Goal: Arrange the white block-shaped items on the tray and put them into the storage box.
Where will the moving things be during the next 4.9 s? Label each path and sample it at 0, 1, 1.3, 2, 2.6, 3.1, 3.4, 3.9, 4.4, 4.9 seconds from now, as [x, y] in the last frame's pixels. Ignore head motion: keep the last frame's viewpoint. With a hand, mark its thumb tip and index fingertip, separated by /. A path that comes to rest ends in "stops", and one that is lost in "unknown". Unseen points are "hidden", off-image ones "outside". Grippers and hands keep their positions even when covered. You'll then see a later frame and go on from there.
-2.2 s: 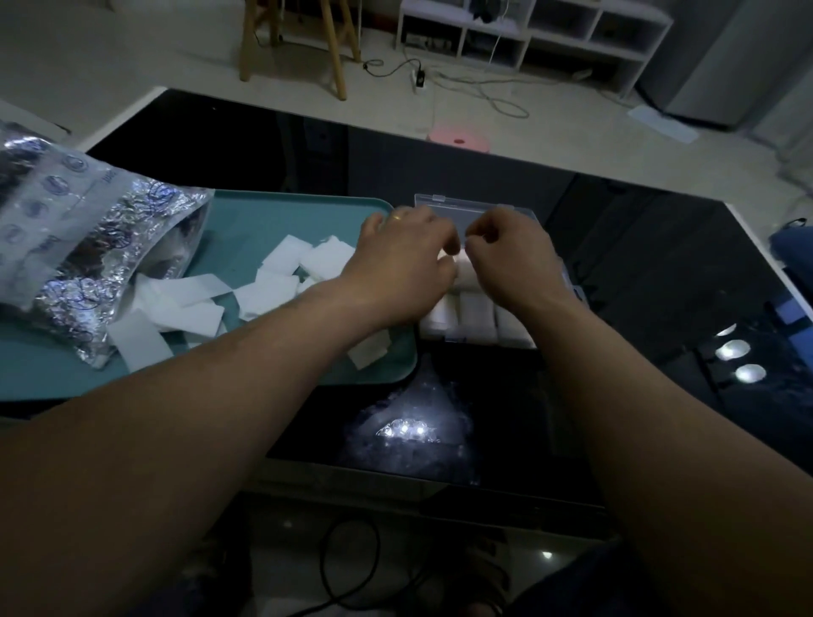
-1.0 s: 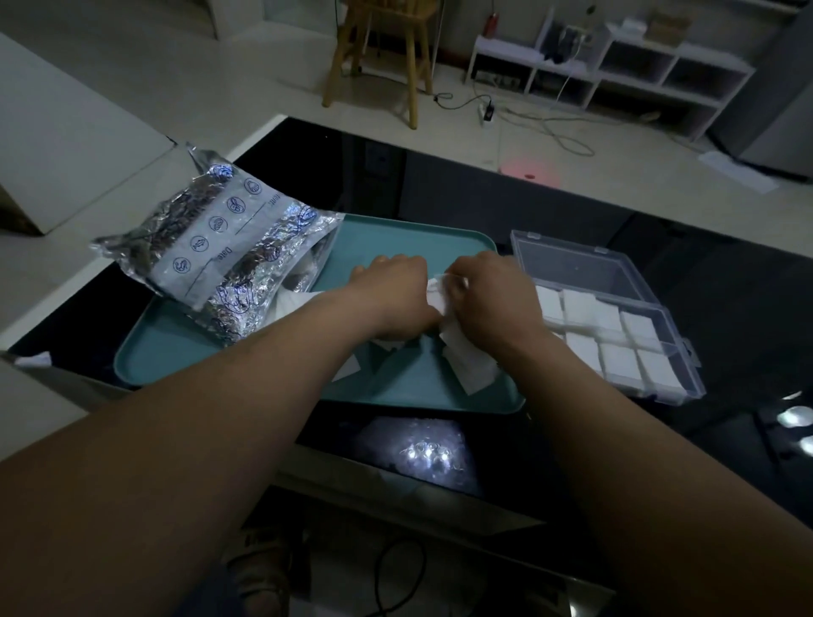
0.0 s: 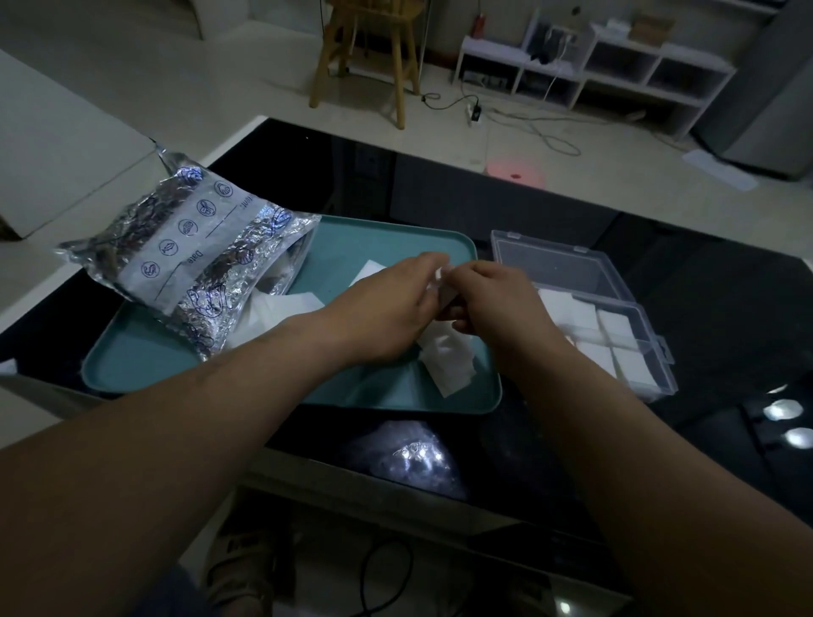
stack of white pads: [441, 280] [421, 258] [440, 270] [382, 258] [389, 263] [399, 278] [429, 275] [421, 293] [384, 269] [387, 278]
left hand: [438, 284]/[447, 267] [399, 261]/[410, 251] [417, 271]/[443, 266] [375, 264]/[394, 253] [378, 270]/[399, 259] [378, 287]/[405, 282] [410, 280]/[439, 276] [422, 281]/[443, 293] [409, 260]/[414, 263] [412, 260]/[410, 261]
right hand: [448, 269]/[437, 288] [478, 244]/[470, 253] [459, 255]/[456, 265] [407, 344]/[434, 294] [446, 318]/[459, 331] [458, 280]/[463, 294] [446, 275]/[449, 289] [443, 285]/[446, 291] [434, 326]/[444, 321] [429, 381]/[451, 363]

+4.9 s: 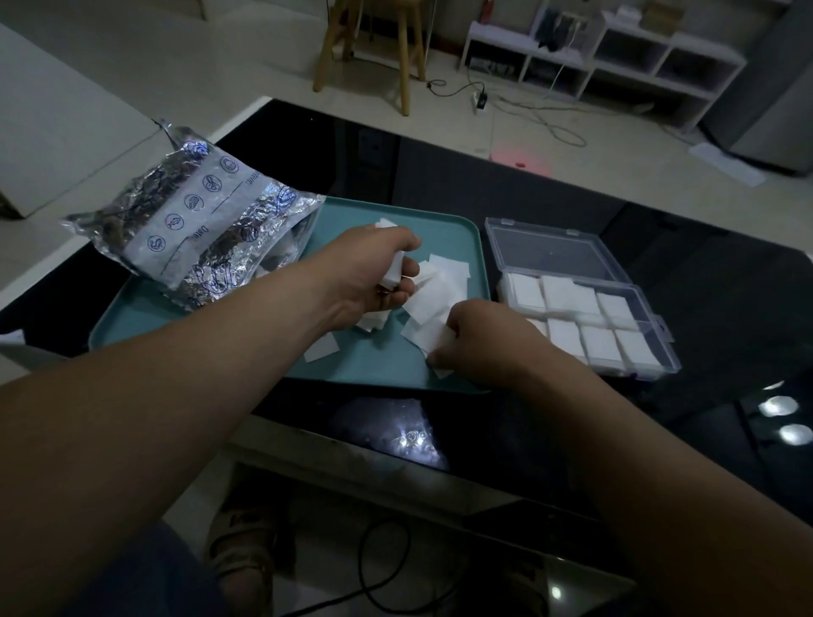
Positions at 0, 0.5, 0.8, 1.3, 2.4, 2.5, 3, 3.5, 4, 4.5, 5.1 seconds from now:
stack of white pads: [391, 258] [423, 260] [468, 272] [511, 321] [573, 301] [574, 306] [621, 305] [673, 264] [637, 292] [627, 298] [599, 296]
left hand: [417, 240]/[414, 243] [441, 209]/[451, 242] [480, 246]/[489, 261] [503, 306]/[515, 304] [531, 229]/[571, 289] [536, 229]/[584, 288] [580, 248]/[602, 274] [598, 229]/[607, 239] [577, 316]/[574, 307] [574, 318]/[574, 306] [535, 295]/[539, 280]
right hand: [431, 361]/[453, 345] [459, 274]/[467, 283] [469, 261]/[467, 285] [509, 271]/[507, 276] [554, 272]/[550, 285] [538, 279]/[540, 293] [549, 308]/[566, 280] [626, 264]/[634, 259] [613, 285]/[618, 281] [601, 293]/[603, 292] [586, 267]/[574, 266]

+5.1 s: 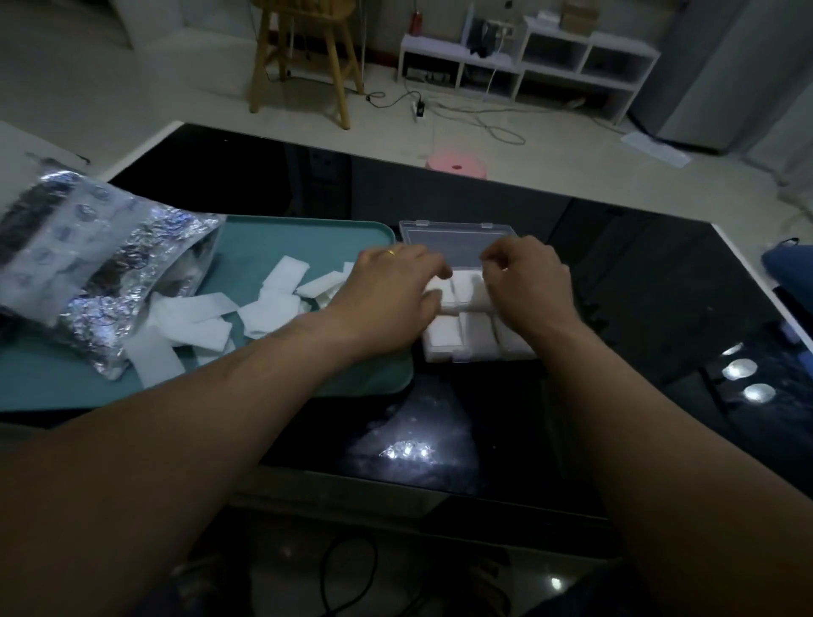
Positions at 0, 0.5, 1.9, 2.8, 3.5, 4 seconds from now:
stack of white pads: [323, 286] [341, 289] [330, 248] [315, 274] [351, 270] [443, 262]
left hand: [435, 291]/[442, 276] [326, 306]/[318, 283] [311, 250]/[311, 246] [332, 206]/[365, 249] [350, 206]/[403, 252] [433, 282]/[456, 265]
right hand: [489, 258]/[481, 258] [331, 313]/[356, 282] [350, 247]/[349, 256] [304, 307]/[329, 270] [343, 305]/[365, 274] [439, 273]/[447, 272]

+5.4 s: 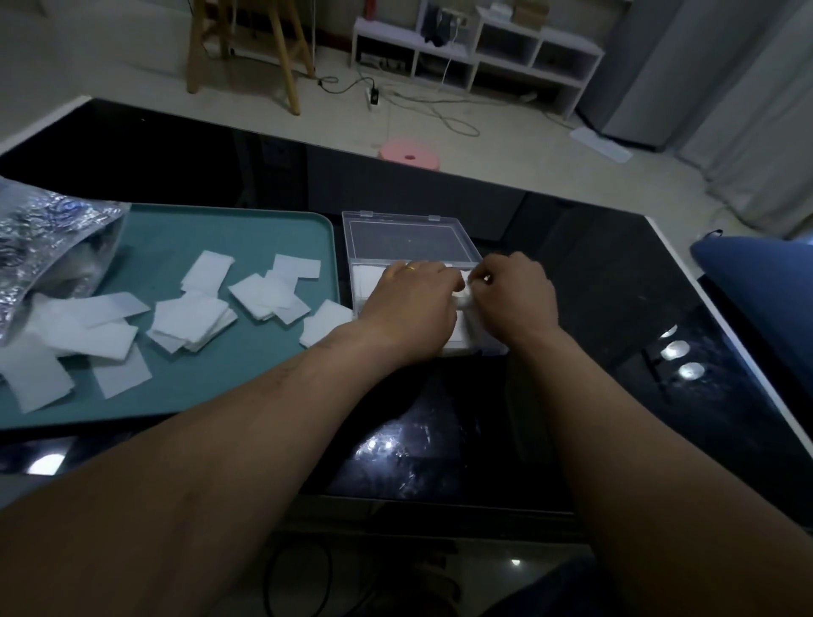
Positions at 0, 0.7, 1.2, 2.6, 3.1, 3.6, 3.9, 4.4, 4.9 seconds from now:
stack of white pads: [327, 323] [327, 323] [295, 296] [218, 249] [181, 269] [184, 284] [201, 275] [218, 286] [206, 276]
left hand: [449, 298]/[457, 286] [227, 288]/[233, 274] [246, 274]/[253, 266] [214, 209]/[231, 220] [198, 236]/[211, 234] [203, 253]/[216, 254] [237, 261]/[228, 263] [227, 251]/[241, 249] [230, 210]/[238, 234]
right hand: [478, 271]/[474, 272] [335, 313]/[315, 283] [295, 297]/[304, 280] [204, 260]/[238, 241] [265, 324]/[268, 275] [271, 279]/[283, 295] [280, 270]/[291, 296] [250, 278]/[246, 290] [266, 249]/[256, 254]

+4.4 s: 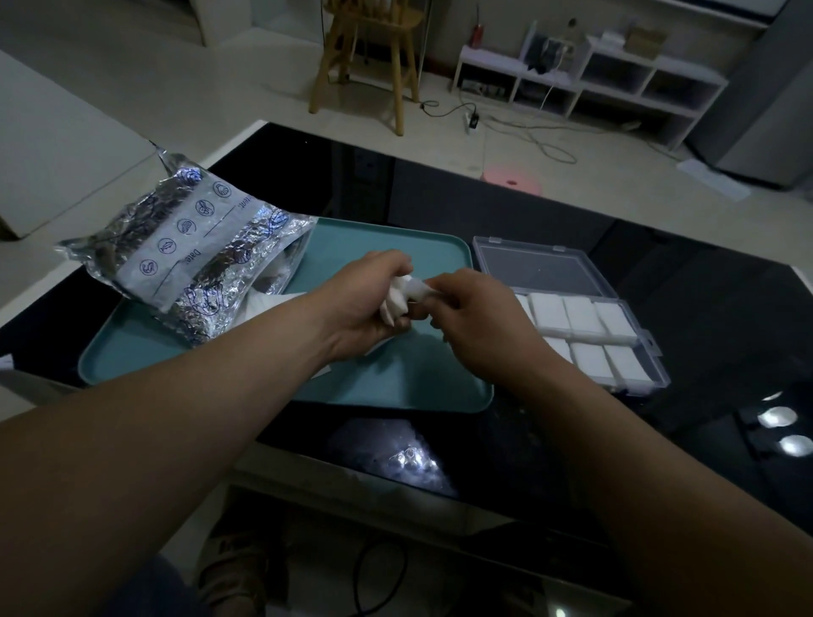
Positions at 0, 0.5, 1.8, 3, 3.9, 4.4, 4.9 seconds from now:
stack of white pads: [398, 299] [392, 289] [417, 307] [419, 314] [518, 313] [532, 338] [523, 354]
left hand: [410, 270]/[419, 269] [426, 236]/[420, 256] [450, 232]/[467, 289] [430, 243]/[467, 298] [515, 312]/[531, 291] [506, 347]/[511, 339] [507, 357]/[523, 355]
right hand: [427, 296]/[418, 305] [445, 272]/[437, 276] [394, 335]/[434, 304] [398, 351]/[430, 312] [524, 310]/[535, 313] [544, 334]/[552, 337] [537, 348]/[542, 347]

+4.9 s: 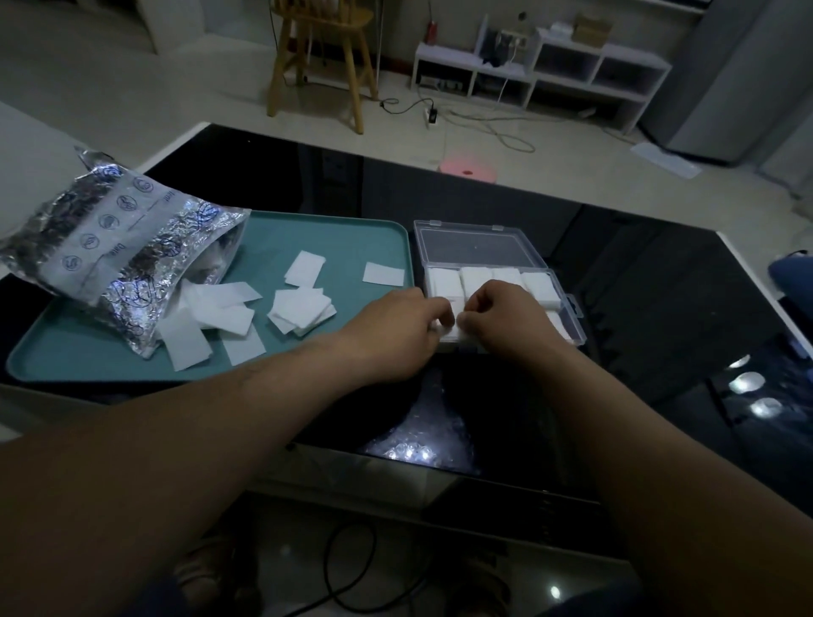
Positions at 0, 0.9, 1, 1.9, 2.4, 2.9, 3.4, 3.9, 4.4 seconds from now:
stack of white pads: [305, 268] [315, 266] [321, 262] [332, 246] [296, 282] [303, 293] [274, 295] [219, 272] [234, 284]
left hand: [433, 326]/[450, 324] [306, 262]/[290, 249] [316, 264]/[293, 245] [312, 256]/[315, 229] [275, 293]/[283, 275] [279, 262]/[288, 267] [281, 238]/[314, 256] [222, 246]/[233, 229] [241, 256]/[253, 248]
right hand: [464, 317]/[467, 315] [380, 280]/[382, 265] [374, 277]/[384, 275] [348, 237]/[340, 231] [314, 271]/[314, 279] [304, 285]/[316, 298] [244, 322]/[275, 285] [304, 304]/[310, 284] [310, 282]/[327, 299]

